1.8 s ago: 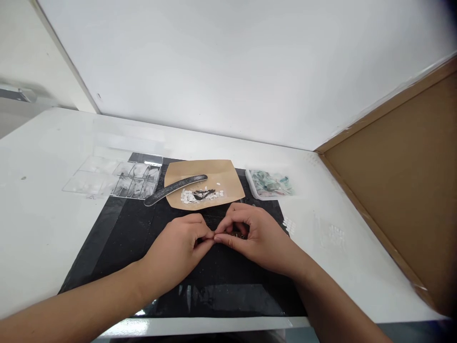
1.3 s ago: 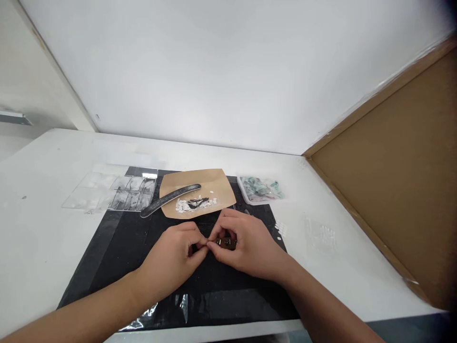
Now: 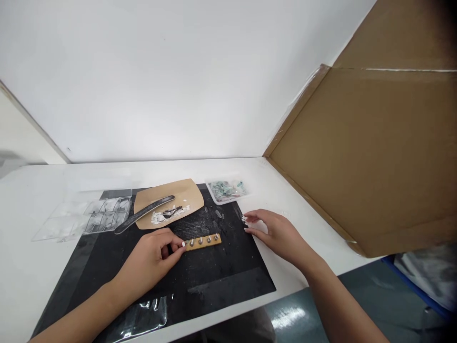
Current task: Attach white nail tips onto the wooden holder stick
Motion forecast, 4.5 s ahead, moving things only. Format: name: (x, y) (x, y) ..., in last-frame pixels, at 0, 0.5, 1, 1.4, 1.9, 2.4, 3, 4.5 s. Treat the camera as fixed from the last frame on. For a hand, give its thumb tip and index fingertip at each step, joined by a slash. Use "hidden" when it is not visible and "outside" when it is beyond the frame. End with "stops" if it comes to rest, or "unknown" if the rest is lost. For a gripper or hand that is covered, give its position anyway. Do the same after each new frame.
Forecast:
clear sheet of white adhesive dots: (246, 221) (238, 225) (241, 274) (247, 309) (239, 342) (245, 337) (231, 322) (243, 241)
small white adhesive dot: hidden hidden hidden hidden hidden hidden (233, 314) (198, 260)
left hand: (184, 247)/(183, 252) (183, 248)/(183, 253) (183, 251)/(179, 243) (212, 320)/(220, 306) outside/(243, 335) outside/(246, 332) (237, 312)/(233, 316) (200, 263)/(199, 261)
right hand: (248, 228)/(245, 218) (249, 239)/(242, 232) (259, 323)/(251, 298) (279, 338)/outside outside outside outside (256, 254)/(244, 244)

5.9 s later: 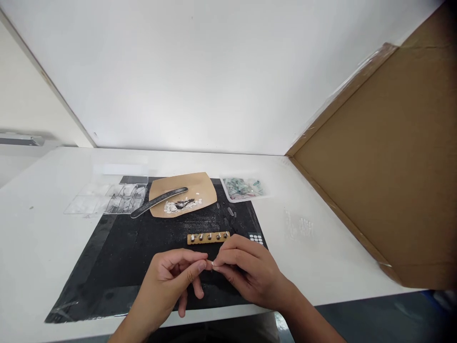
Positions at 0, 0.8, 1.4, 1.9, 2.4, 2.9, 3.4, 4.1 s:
small white adhesive dot: (213, 264) (203, 236) stops
left hand: (205, 262)/(208, 259) (198, 239)/(203, 231) (200, 239)/(203, 239) (198, 239)/(203, 240) (198, 239)/(203, 240) (197, 238)/(202, 239) (198, 238)/(202, 239) (230, 277)/(232, 245)
right hand: (219, 266)/(215, 267) (211, 235)/(207, 236) (210, 233)/(206, 234) (209, 234)/(204, 235) (208, 234)/(204, 238) (203, 241)/(202, 235) (209, 235)/(206, 234) (253, 257)/(243, 272)

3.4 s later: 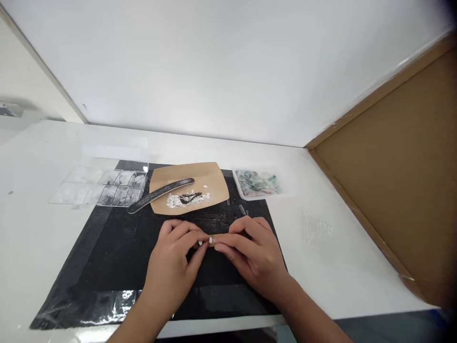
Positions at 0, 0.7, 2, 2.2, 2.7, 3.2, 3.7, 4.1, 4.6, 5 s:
left hand: (205, 240)/(210, 241) (254, 309)/(258, 267) (210, 205)/(224, 206) (198, 187)/(208, 183) (196, 183)/(199, 182) (200, 191)/(199, 190) (182, 182)/(208, 153) (222, 233)/(246, 192) (210, 199)/(218, 159) (172, 182)/(191, 144)
right hand: (221, 241)/(217, 238) (286, 287)/(267, 298) (217, 200)/(214, 230) (225, 196)/(216, 211) (235, 189)/(228, 196) (228, 200)/(229, 203) (255, 181)/(265, 149) (278, 188)/(237, 165) (318, 169)/(237, 170) (250, 228)/(223, 214)

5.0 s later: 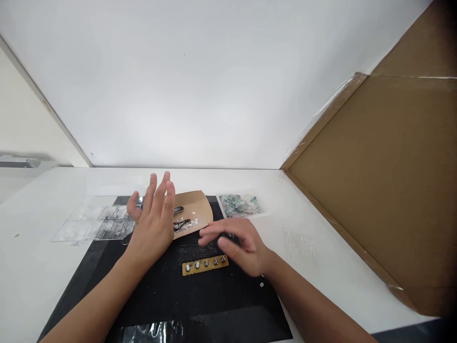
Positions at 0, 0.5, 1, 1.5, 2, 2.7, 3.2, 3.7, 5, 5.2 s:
small white adhesive dot: (197, 265) (197, 265) (197, 265) (197, 265) (197, 265) (197, 265) (200, 250) (202, 248) (204, 242) (201, 240)
small metal nail stand peg: (197, 266) (197, 266) (197, 266) (197, 266) (197, 266) (197, 266) (200, 251) (202, 248) (204, 243) (202, 241)
left hand: (162, 212)/(173, 182) (188, 220)/(175, 192) (192, 226)/(178, 200) (195, 235)/(197, 200) (201, 273)/(189, 249) (196, 260)/(186, 253) (196, 256)/(185, 253) (196, 262)/(189, 250) (184, 213)/(189, 214) (179, 211)/(190, 204)
right hand: (221, 243)/(201, 234) (192, 286)/(195, 257) (190, 274)/(201, 263) (192, 268)/(201, 260) (194, 266)/(201, 259) (194, 261)/(202, 253) (195, 254)/(203, 251) (199, 250)/(202, 247) (195, 241)/(200, 238) (199, 235)/(198, 238)

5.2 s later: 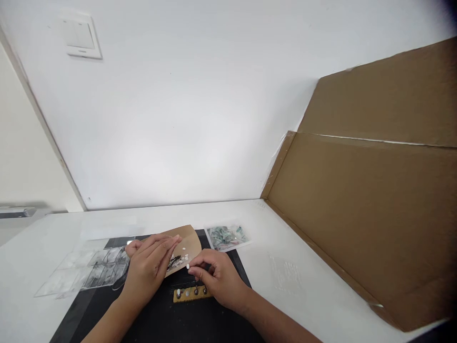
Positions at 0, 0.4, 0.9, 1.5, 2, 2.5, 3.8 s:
left hand: (171, 246)/(180, 239) (183, 264)/(193, 255) (186, 267)/(193, 266) (188, 269)/(192, 272) (187, 266)/(190, 270) (186, 267)/(198, 262) (186, 267)/(196, 264)
right hand: (189, 269)/(188, 272) (192, 267)/(192, 268) (195, 267)/(195, 272) (195, 269)/(197, 275) (193, 276)/(192, 270) (195, 266)/(193, 268) (198, 265)/(194, 270)

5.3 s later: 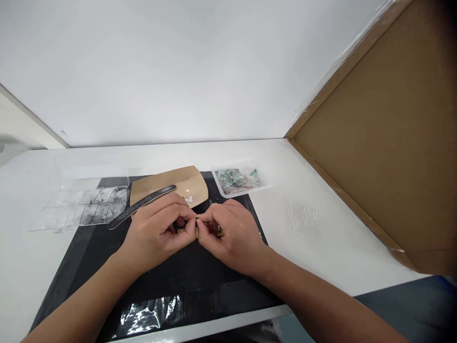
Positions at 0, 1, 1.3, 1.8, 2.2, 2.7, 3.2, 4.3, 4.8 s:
small white adhesive dot: hidden hidden hidden (194, 217) (196, 212) (199, 207) (203, 202) (192, 217) (190, 230)
small metal nail stand peg: (196, 219) (195, 221) (195, 217) (194, 218) (196, 214) (196, 207) (203, 204) (193, 219) (190, 232)
left hand: (191, 215)/(193, 220) (188, 221)/(192, 226) (190, 220)/(194, 223) (194, 222)/(197, 215) (193, 218)/(198, 218) (194, 208)/(196, 209) (187, 200)/(185, 201) (167, 189)/(167, 194) (181, 206)/(180, 210)
right hand: (200, 221)/(205, 229) (198, 224)/(203, 230) (198, 223)/(198, 228) (199, 215)/(193, 216) (200, 214)/(191, 212) (200, 209)/(195, 207) (202, 208)/(201, 207) (196, 221)/(195, 225) (195, 232)/(192, 233)

